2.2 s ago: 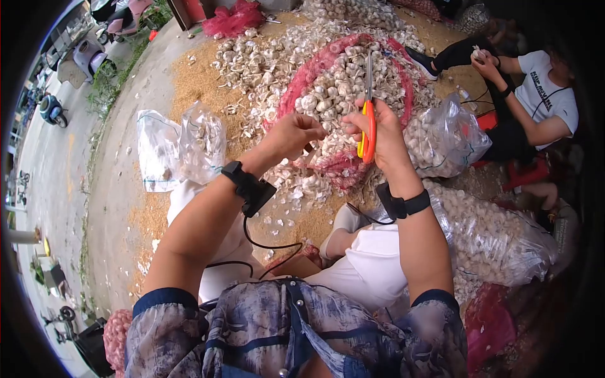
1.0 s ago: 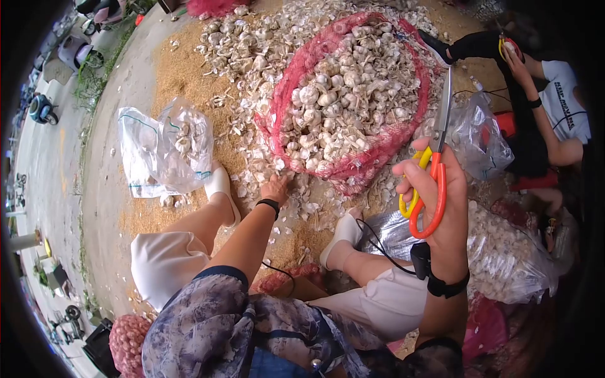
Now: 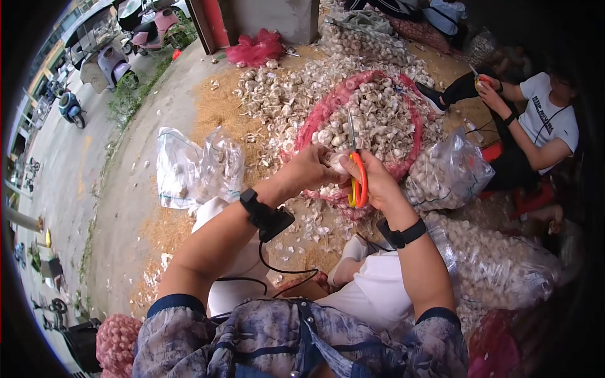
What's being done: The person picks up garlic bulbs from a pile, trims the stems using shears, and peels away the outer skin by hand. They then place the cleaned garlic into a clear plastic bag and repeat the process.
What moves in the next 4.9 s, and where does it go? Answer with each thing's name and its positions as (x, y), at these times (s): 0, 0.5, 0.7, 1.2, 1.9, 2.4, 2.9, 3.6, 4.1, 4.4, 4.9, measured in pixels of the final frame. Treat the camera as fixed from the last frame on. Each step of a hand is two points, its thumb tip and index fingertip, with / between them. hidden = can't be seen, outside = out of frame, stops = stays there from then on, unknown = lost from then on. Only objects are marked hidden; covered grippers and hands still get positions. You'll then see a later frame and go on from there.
shears with orange and yellow handles: (355, 159) (365, 150) (375, 147) (366, 147) (361, 154) (361, 150) (355, 160) (346, 166) (360, 155) (363, 148) (375, 145)
white garlic bulb with stem: (338, 164) (343, 158) (354, 153) (343, 158) (334, 161) (326, 156) (306, 136) (306, 136) (304, 133) (274, 106) (230, 151)
white garlic bulb: hidden hidden hidden hidden (311, 183) (307, 180) (300, 166) (300, 167) (295, 157) (269, 128) (230, 159)
left hand: (345, 179)/(335, 161) (326, 159)/(315, 152) (321, 171)/(312, 148) (333, 145)/(331, 160) (340, 159)/(340, 151) (334, 166)/(336, 154) (318, 145)/(319, 136) (318, 141)/(316, 134) (299, 119)/(320, 128) (272, 91)/(280, 99) (220, 154)/(230, 156)
right hand: (343, 157)/(344, 157) (361, 150)/(356, 150) (370, 147)/(362, 149) (362, 152)/(354, 148) (349, 155)/(350, 152) (345, 157)/(355, 140) (340, 168)/(353, 152) (333, 174)/(343, 167) (349, 152)/(348, 157) (350, 142)/(349, 148) (365, 141)/(364, 145)

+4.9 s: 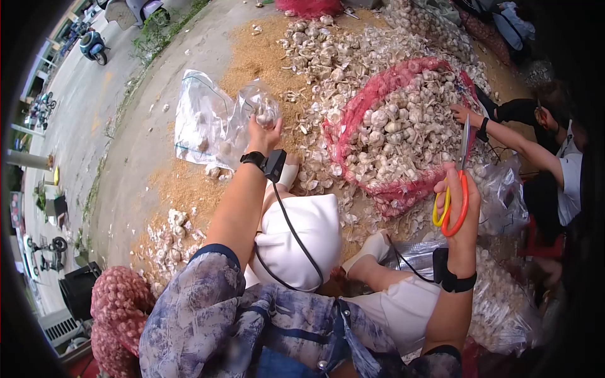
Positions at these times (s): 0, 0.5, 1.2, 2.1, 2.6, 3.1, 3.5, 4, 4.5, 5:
shears with orange and yellow handles: (459, 177) (484, 200) (486, 208) (469, 191) (440, 184) (450, 172) (457, 179) (432, 193) (424, 191) (437, 182)
small white garlic bulb: hidden hidden hidden hidden (409, 178) (417, 170) (412, 165) (397, 134) (403, 145) (406, 156)
large white garlic bulb: hidden hidden hidden (416, 131) (394, 209) (399, 207) (389, 184) (385, 164) (389, 173) (411, 181)
left hand: (254, 114)/(265, 117) (403, 125)/(397, 117) (371, 161)/(375, 148) (430, 108)/(437, 125) (412, 184)/(411, 175) (427, 185)/(426, 169) (407, 139)/(415, 166) (375, 105)/(405, 138) (390, 119)/(408, 149) (398, 137)/(417, 155)
right hand: (452, 169)/(446, 168) (476, 193)/(471, 186) (478, 202)/(477, 192) (461, 190)/(460, 181) (423, 188)/(430, 177) (437, 178)/(434, 162) (441, 183)/(447, 168) (411, 202)/(425, 178) (408, 198)/(420, 181) (424, 178)/(423, 172)

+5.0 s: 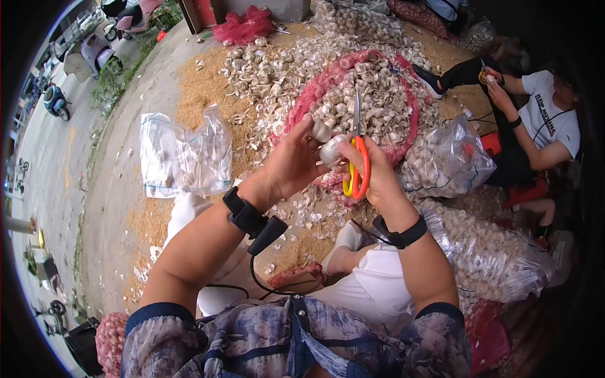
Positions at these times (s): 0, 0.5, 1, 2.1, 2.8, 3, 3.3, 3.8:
shears with orange and yellow handles: (358, 145) (364, 142) (364, 144) (377, 138) (387, 134) (380, 135) stops
small white garlic bulb: (321, 131) (317, 171) (321, 174) (319, 167) (320, 169) (321, 175) (316, 172) (317, 173)
left hand: (308, 117)/(333, 128) (337, 140)/(344, 141) (338, 150)/(330, 129) (318, 125)/(330, 135) (340, 144)/(344, 130) (340, 150)/(341, 140) (338, 147)/(343, 141) (337, 145)/(343, 142)
right hand: (341, 144)/(344, 142) (354, 139)/(347, 142) (347, 148)/(351, 141) (357, 144)/(365, 135) (365, 139)/(376, 129) (359, 143)/(367, 129) stops

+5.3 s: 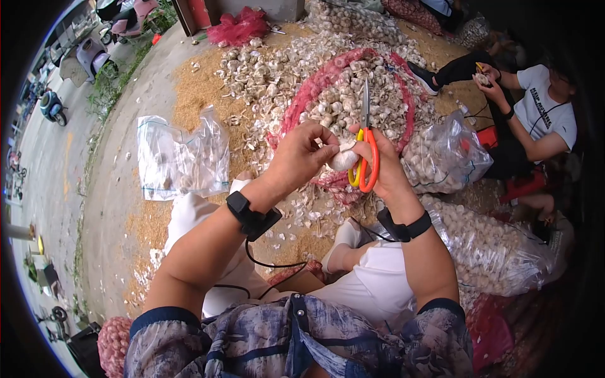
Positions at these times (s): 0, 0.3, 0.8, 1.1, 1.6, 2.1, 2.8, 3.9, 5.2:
shears with orange and yellow handles: (365, 135) (358, 139) (373, 124) (365, 129) (363, 128) (358, 134) (372, 123) (372, 129) (382, 139)
large white garlic bulb: (342, 156) (341, 154) (351, 134) (343, 138) (342, 138) (340, 141) (350, 133) (346, 133) (352, 144)
left hand: (334, 149)/(331, 147) (331, 144)/(324, 143) (338, 175)/(331, 172) (333, 150)/(330, 131) (331, 137)/(328, 133) (328, 140)/(329, 135) (324, 149)/(325, 146) (326, 142)/(324, 140) (342, 146)/(346, 147)
right hand: (356, 144)/(351, 131) (351, 146)/(343, 137) (358, 138)/(362, 116) (349, 150)/(354, 113) (345, 153)/(353, 111) (347, 155)/(348, 117) (360, 144)/(354, 111) (361, 133)/(357, 124) (364, 139)/(369, 135)

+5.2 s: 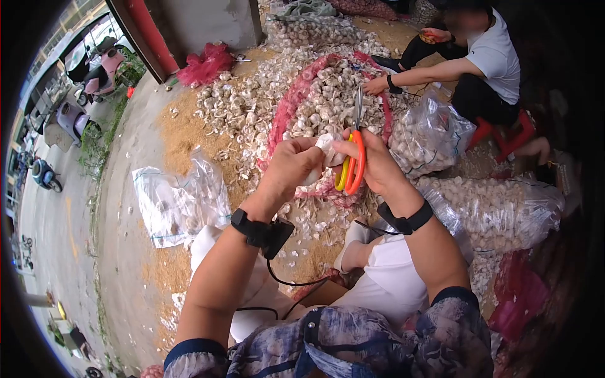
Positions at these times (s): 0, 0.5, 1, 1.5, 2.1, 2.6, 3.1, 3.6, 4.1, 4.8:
shears with orange and yellow handles: (355, 137) (347, 134) (347, 139) (351, 135) (346, 139) (358, 123) (357, 132) (339, 151) (350, 132) (359, 124)
small white garlic bulb: (311, 175) (306, 172) (306, 176) (305, 170) (311, 181) (308, 173) (306, 165) (303, 165) (250, 124) hidden
large white garlic bulb: (330, 149) (320, 142) (331, 157) (334, 145) (323, 147) (321, 144) (307, 129) (301, 132) (246, 107) hidden
left hand: (322, 153)/(326, 153) (312, 145)/(316, 149) (319, 156)/(324, 159) (320, 143)/(322, 147) (333, 150)/(333, 148) (334, 148)/(330, 147) (285, 118)/(320, 127) (276, 118)/(311, 136) (237, 96)/(248, 93) (200, 187)/(207, 188)
right hand: (338, 142)/(343, 137) (329, 140)/(337, 130) (334, 143)/(333, 142) (342, 129)/(331, 143) (335, 136)/(326, 145) (341, 131)/(346, 121) (339, 138)/(344, 125) (324, 169)/(333, 147) (335, 132)/(335, 134) (353, 120)/(348, 124)

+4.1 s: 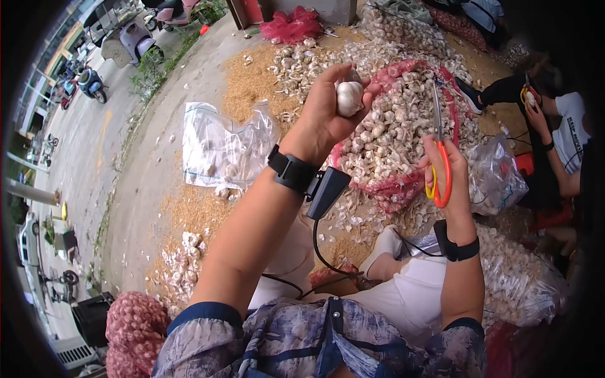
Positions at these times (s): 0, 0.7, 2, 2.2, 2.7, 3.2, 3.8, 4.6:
shears with orange and yellow handles: (440, 147) (445, 142) (487, 165) (482, 161) (457, 143) (431, 143) (452, 142) (421, 156)
brownish garlic bulb: hidden hidden hidden (377, 130) (424, 133) (402, 140) (407, 148) (388, 116)
left hand: (347, 65)/(357, 68) (257, 140)/(262, 143) (373, 143)/(373, 141) (378, 133)/(376, 133) (414, 120)/(428, 141) (404, 135)/(406, 130) (420, 162)/(411, 151) (371, 87)/(398, 120)
right hand: (428, 141)/(424, 142) (442, 137)/(434, 138) (485, 162)/(475, 160) (479, 155)/(469, 154) (441, 143)/(446, 132) (419, 147)/(424, 138) (435, 151)/(440, 137) (403, 167)/(420, 143)

